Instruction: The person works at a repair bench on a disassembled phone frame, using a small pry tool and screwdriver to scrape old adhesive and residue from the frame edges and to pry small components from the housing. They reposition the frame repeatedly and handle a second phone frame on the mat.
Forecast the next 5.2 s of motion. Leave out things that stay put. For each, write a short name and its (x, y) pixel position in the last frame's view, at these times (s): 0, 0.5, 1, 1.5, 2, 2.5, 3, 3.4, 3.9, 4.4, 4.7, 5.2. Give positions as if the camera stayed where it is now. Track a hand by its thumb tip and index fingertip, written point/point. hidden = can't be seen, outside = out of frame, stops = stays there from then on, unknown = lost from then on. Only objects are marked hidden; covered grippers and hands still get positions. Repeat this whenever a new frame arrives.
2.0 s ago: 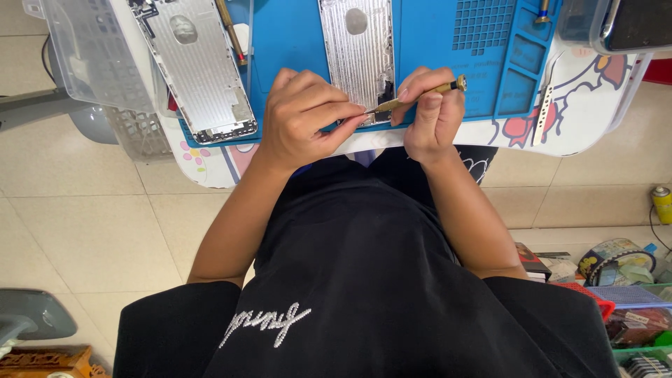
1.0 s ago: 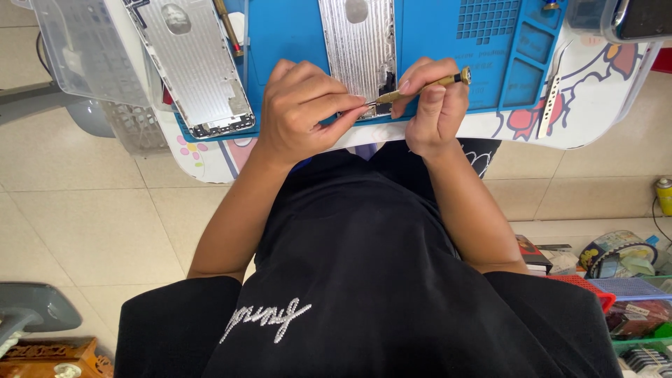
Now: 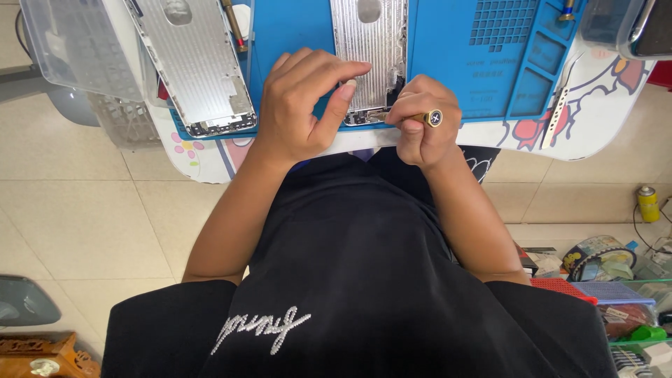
gold precision screwdriver: (414, 117) (412, 118) (406, 124) (377, 147) (362, 128) (352, 134) (343, 135) (359, 137) (480, 60) (493, 56) (508, 42) (508, 42)
left hand: (352, 85)/(362, 69) (353, 85)/(361, 72) (352, 87)/(362, 75) (352, 90)/(359, 79) (352, 90)/(360, 80) (352, 93)/(360, 81) (353, 92)/(361, 80) (354, 94)/(362, 81) (354, 91)/(360, 80) (366, 95)/(370, 82) (407, 29)/(411, 1) outside
right hand: (404, 119)/(395, 113) (399, 119)/(393, 117) (393, 124)/(389, 119) (375, 147)/(365, 131) (381, 133)/(396, 125) (376, 140)/(392, 137) (383, 146)/(366, 127) (377, 143)/(397, 138) (509, 78)/(496, 65) (448, 88)/(463, 65) (439, 93)/(454, 73) (442, 97)/(451, 86)

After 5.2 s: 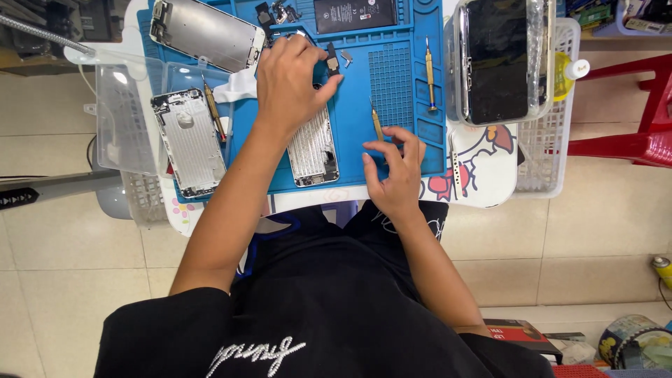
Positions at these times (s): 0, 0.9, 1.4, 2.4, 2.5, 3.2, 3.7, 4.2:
small black speaker module: (332, 61) (371, 145) (363, 142) (371, 124) (371, 115) (383, 136) (405, 161) (391, 163)
left hand: (337, 81)/(324, 58) (372, 162)/(358, 134) (367, 153)/(364, 117) (367, 102)/(368, 100) (362, 93)/(365, 91) (361, 88)/(357, 81) (356, 88)/(360, 74) (325, 118)/(321, 113)
right hand: (365, 156)/(366, 147) (386, 151)/(372, 148) (379, 154)/(363, 153) (379, 132)/(372, 123) (387, 129)/(379, 121) (385, 141)/(388, 138) (406, 167)/(409, 162) (392, 175)/(395, 168)

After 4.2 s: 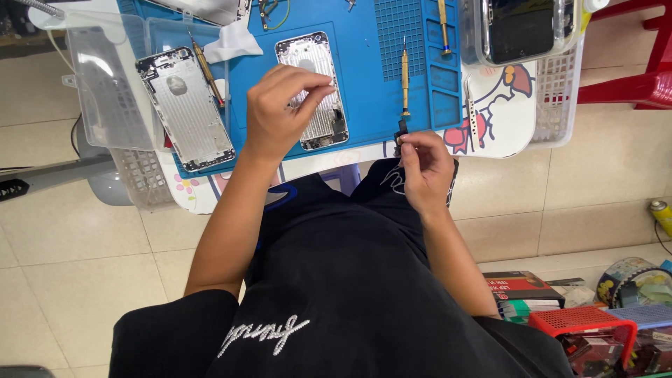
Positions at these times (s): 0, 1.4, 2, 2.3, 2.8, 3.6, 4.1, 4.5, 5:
gold precision screwdriver: (405, 80) (405, 80) (405, 80) (405, 80) (405, 80) (391, 75) (376, 71) (412, 106) (403, 50)
small black speaker module: (401, 132) (343, 134) (344, 130) (342, 132) (343, 138) stops
left hand: (331, 87)/(327, 81) (321, 139)/(330, 117) (335, 141)/(336, 127) (336, 144)/(335, 131) (336, 143)/(335, 135) (320, 141)/(323, 127) (317, 139)/(319, 125) (318, 136)/(320, 123) (322, 136)/(325, 120)
right hand: (404, 145)/(408, 138) (342, 145)/(345, 127) (344, 143)/(341, 125) (347, 141)/(344, 128) (361, 145)/(359, 134) (406, 100)/(400, 78) (398, 97)/(392, 87) (446, 110)/(437, 107) (414, 90)/(403, 72)

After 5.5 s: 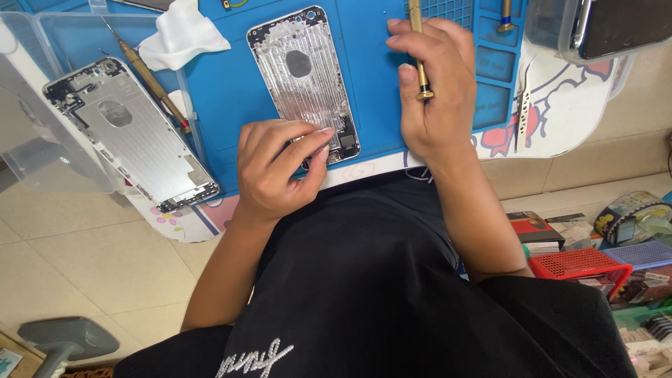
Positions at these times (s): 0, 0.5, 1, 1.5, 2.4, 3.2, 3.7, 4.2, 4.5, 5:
gold precision screwdriver: (418, 40) (418, 46) (431, 49) (458, 44) (457, 25) (450, 22) (431, 45) (418, 33) (453, 29) (449, 49)
left hand: (322, 145)/(327, 133) (312, 144)/(316, 126) (303, 143)/(309, 121) (305, 144)/(309, 121) (310, 134)/(312, 114) (309, 128)/(309, 114) (309, 130)/(306, 117) (310, 131)/(309, 117) (310, 129)/(310, 115) (307, 134)/(306, 118)
right hand: (396, 60)/(397, 40) (398, 59)/(393, 43) (410, 59)/(406, 40) (444, 53)/(431, 29) (439, 49)/(425, 34) (432, 47)/(424, 40) (416, 75)/(411, 58) (397, 59)/(398, 50) (421, 57)/(422, 42) (453, 59)/(431, 42)

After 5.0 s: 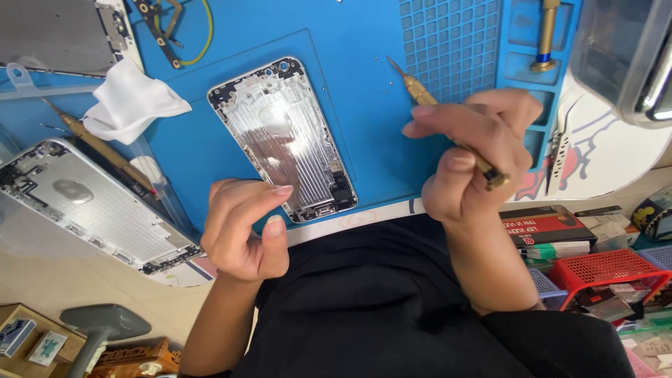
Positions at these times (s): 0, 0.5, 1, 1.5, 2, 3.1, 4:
gold precision screwdriver: (449, 126) (453, 150) (422, 192) (391, 199) (385, 215) (387, 203) (398, 200)
left hand: (280, 211)/(280, 190) (269, 226)/(273, 206) (304, 249)/(291, 237) (325, 248)/(302, 236) (320, 235)/(308, 235) (320, 224)/(311, 229) (327, 235)/(307, 230)
right hand: (453, 146)/(429, 103) (459, 168)/(426, 114) (445, 196)/(420, 178) (405, 203)/(384, 187) (395, 222)/(374, 202) (399, 204)/(379, 195) (402, 203)/(387, 191)

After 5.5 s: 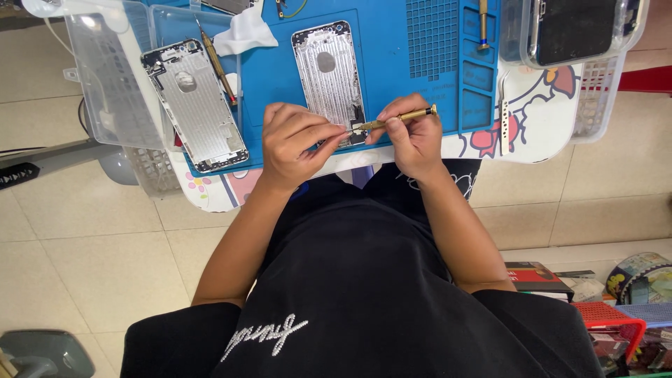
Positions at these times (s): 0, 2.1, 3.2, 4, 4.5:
gold precision screwdriver: (394, 120) (375, 138) stops
small metal bracket: hidden hidden (338, 114) (351, 110) (351, 111)
right hand: (390, 118)/(389, 115) (363, 146)/(359, 138) stops

